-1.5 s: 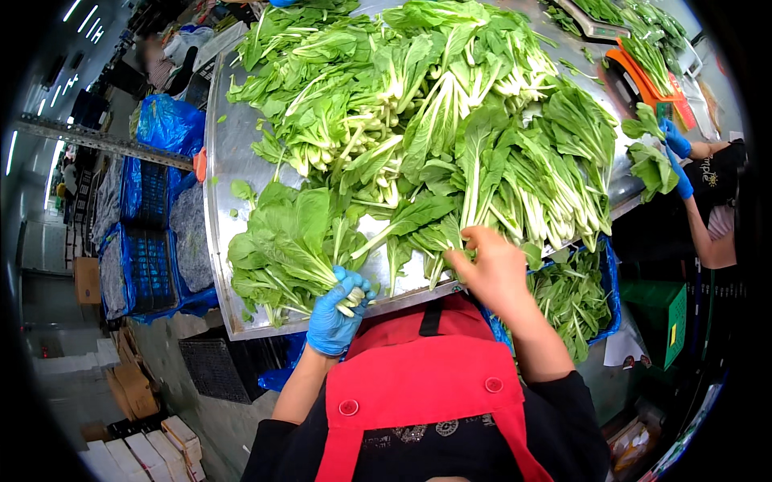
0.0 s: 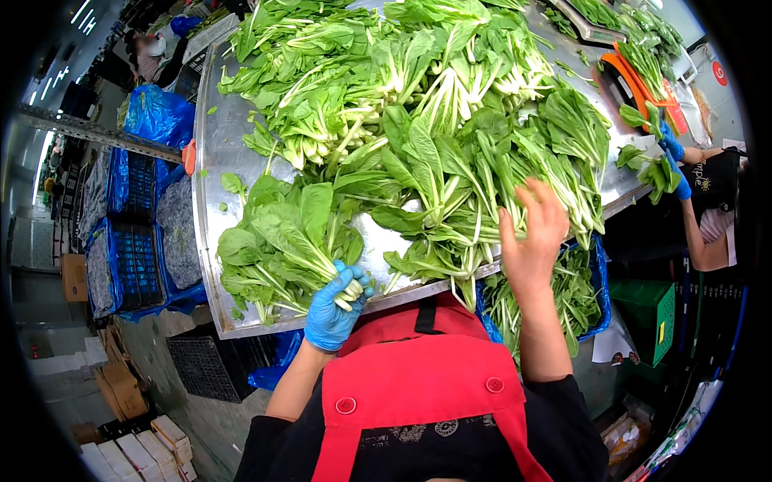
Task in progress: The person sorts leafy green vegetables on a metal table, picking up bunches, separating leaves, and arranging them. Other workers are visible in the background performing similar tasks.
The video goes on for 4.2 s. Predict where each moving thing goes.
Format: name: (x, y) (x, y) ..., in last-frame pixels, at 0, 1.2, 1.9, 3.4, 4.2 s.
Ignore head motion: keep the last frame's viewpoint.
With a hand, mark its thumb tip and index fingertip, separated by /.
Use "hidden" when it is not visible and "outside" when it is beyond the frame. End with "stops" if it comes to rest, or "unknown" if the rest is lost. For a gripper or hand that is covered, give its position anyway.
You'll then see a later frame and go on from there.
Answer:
gathered bunch of leafy greens: (302, 241) (269, 247) (282, 258) (272, 260) (281, 262)
small bok choy sprig: hidden (350, 212) (413, 280) (351, 243) (343, 234)
left hand: (343, 275)/(346, 265) (308, 276)/(307, 264) (338, 285)/(336, 272) (328, 293)/(317, 285) (338, 292)/(330, 286)
right hand: (508, 212)/(520, 195) (399, 240)/(380, 243) (346, 272)/(347, 271) (351, 276)/(347, 258) (356, 294)/(360, 278)

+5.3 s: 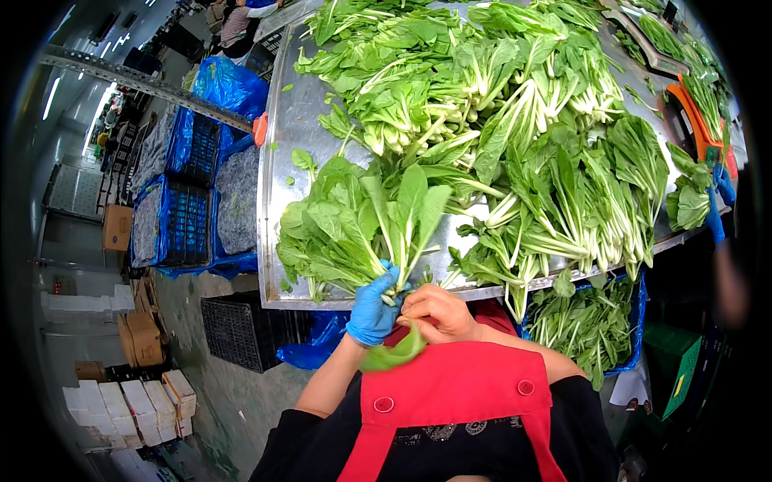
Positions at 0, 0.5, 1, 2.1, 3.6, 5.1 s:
gathered bunch of leafy greens: (341, 241) (345, 244) (270, 259) (374, 233) (336, 243) (348, 230)
long bok choy stalk: hidden hidden hidden (577, 151) (448, 209) (408, 208)
left hand: (392, 275)/(392, 266) (402, 286)/(398, 276) (316, 266)/(316, 255) (420, 280)/(423, 268) (397, 275)/(392, 263) (393, 274)/(391, 263)
right hand: (407, 314)/(410, 308) (414, 275)/(413, 272) (406, 270)/(408, 262) (599, 189)/(624, 185) (430, 267)/(420, 260) (409, 292)/(404, 284)

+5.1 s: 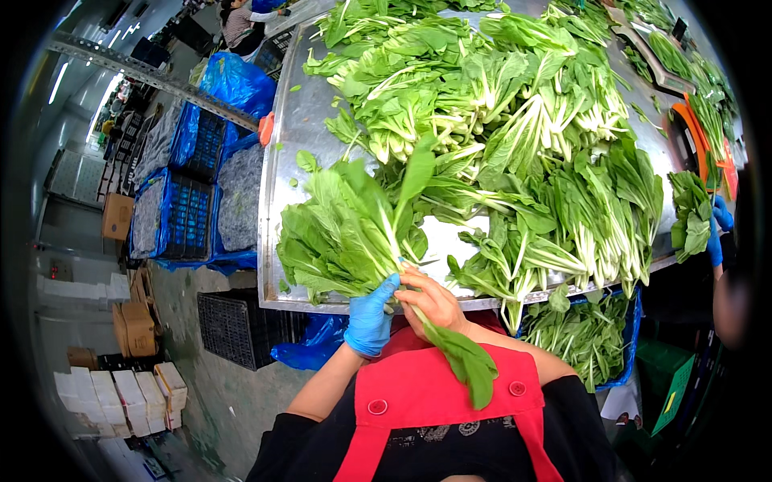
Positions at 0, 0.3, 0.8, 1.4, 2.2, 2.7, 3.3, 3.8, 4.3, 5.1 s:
gathered bunch of leafy greens: (350, 235) (345, 241) (338, 243) (318, 254) (316, 252) (331, 253) (329, 253) (344, 248) (380, 206) (356, 222)
long bok choy stalk: (410, 217) (409, 218) (390, 225) (403, 225) (376, 217) (408, 219) (447, 259) (436, 230) (407, 194) (370, 205)
left hand: (392, 281)/(391, 270) (394, 293)/(388, 276) (381, 287)/(385, 273) (363, 301)/(366, 285) (367, 295)/(359, 279) (387, 288)/(386, 274) (389, 287)/(383, 272) (394, 290)/(389, 272) (418, 252)/(423, 247) (386, 251)/(398, 237)
right hand: (407, 300)/(403, 292) (405, 286)/(408, 274) (393, 296)/(394, 289) (387, 286)/(381, 288) (368, 290)/(377, 283) (398, 284)/(401, 283) (409, 285)/(415, 276) (415, 279)/(421, 266) (445, 277)/(447, 258) (608, 219)/(613, 206)

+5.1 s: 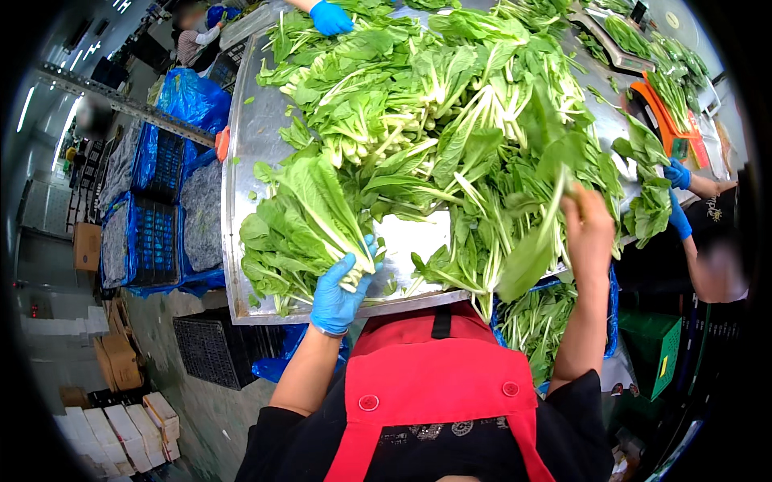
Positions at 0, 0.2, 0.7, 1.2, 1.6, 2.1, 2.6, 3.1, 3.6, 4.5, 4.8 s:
gathered bunch of leafy greens: (316, 229) (321, 234) (320, 233) (312, 243) (322, 239) (336, 238) (323, 240) (305, 240) (291, 240) (308, 240) (285, 241)
long bok choy stalk: (328, 211) (343, 218) (326, 221) hidden hidden hidden hidden hidden hidden hidden hidden
slender bok choy sprig: (545, 205) (524, 166) (469, 206) (422, 227) (414, 224) (383, 226) (355, 239) hidden hidden hidden hidden
left hand: (349, 256)/(359, 240) (350, 264)/(365, 246) (354, 277)/(363, 262) (358, 283)/(365, 269) (373, 285)/(378, 268) (373, 287)/(374, 274) (351, 277)/(359, 272) (352, 278)/(342, 263) (330, 266)/(327, 257) (336, 273)/(343, 267) (325, 283)/(329, 268)
right hand: (570, 200)/(574, 187) (555, 194)/(560, 184) (441, 246)/(429, 241) (402, 273)/(402, 271) (401, 276)/(407, 269) (400, 284)/(402, 274) (381, 309)/(383, 308) (366, 286)/(373, 274) (370, 285)/(375, 272) (366, 323)/(360, 319) (380, 263)/(385, 248)

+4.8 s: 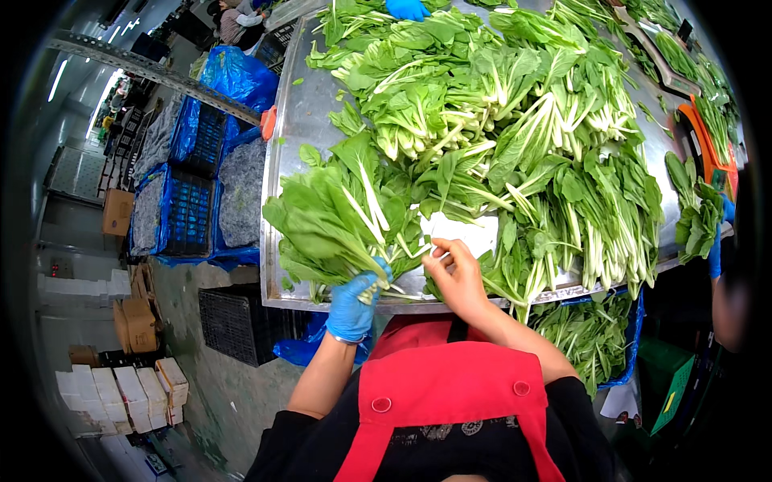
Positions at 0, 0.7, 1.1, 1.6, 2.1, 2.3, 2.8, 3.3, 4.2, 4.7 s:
gathered bunch of leafy greens: (328, 229) (358, 235) (358, 235) (363, 241) (358, 249) (357, 251) (359, 258) (364, 259) (363, 255) (353, 270)
left hand: (366, 275)/(371, 260) (401, 282)/(397, 267) (403, 278)/(400, 269) (408, 292)/(404, 274) (396, 297)/(397, 283) (387, 298)/(388, 286) (394, 303)/(387, 288) (401, 301)/(385, 284) (400, 299)/(389, 286) (395, 302)/(377, 284)
right hand: (424, 261)/(430, 246) (417, 270)/(415, 269) (419, 274)/(417, 271) (420, 280)/(421, 274) (408, 284)/(403, 284) (404, 286)/(403, 289) (401, 296)/(399, 290) (411, 286)/(404, 289) (411, 293)/(402, 292) (408, 288)/(392, 284)

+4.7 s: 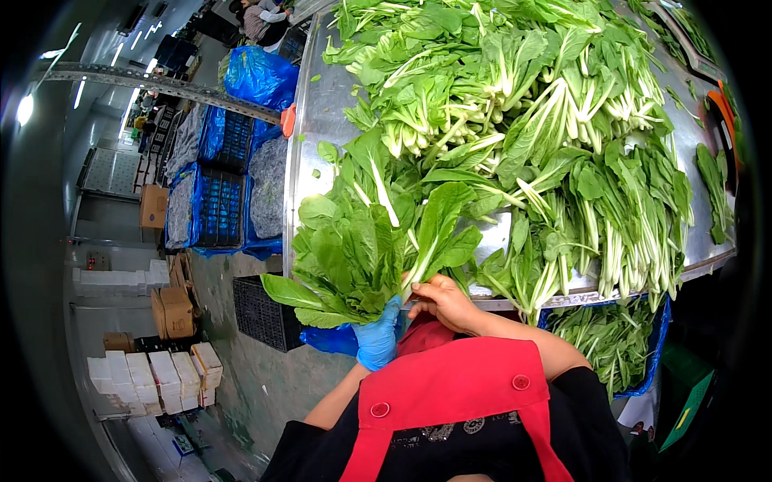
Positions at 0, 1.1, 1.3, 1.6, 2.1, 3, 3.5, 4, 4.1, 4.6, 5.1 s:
gathered bunch of leafy greens: (362, 265) (376, 257) (374, 257) (382, 256) (399, 256) (446, 235) (444, 234) (484, 209) (529, 174) (708, 163) (710, 187)
left hand: (400, 298)/(384, 280) (405, 298)/(397, 283) (406, 297)/(399, 285) (410, 302)/(402, 289) (412, 301)/(407, 287) (453, 323)/(445, 295) (459, 325)/(457, 318) (430, 309)/(431, 295) (423, 297)/(423, 282) (430, 297)/(426, 280) (432, 295)/(435, 279)
right hand: (415, 285)/(401, 279) (414, 288)/(408, 292) (413, 292)/(406, 295) (416, 293)/(410, 296) (416, 308)/(407, 295) (451, 269)/(407, 267) (453, 270)/(409, 273) (461, 274)/(460, 259) (507, 250)/(512, 232) (707, 202)/(716, 199) (711, 202)/(731, 190)

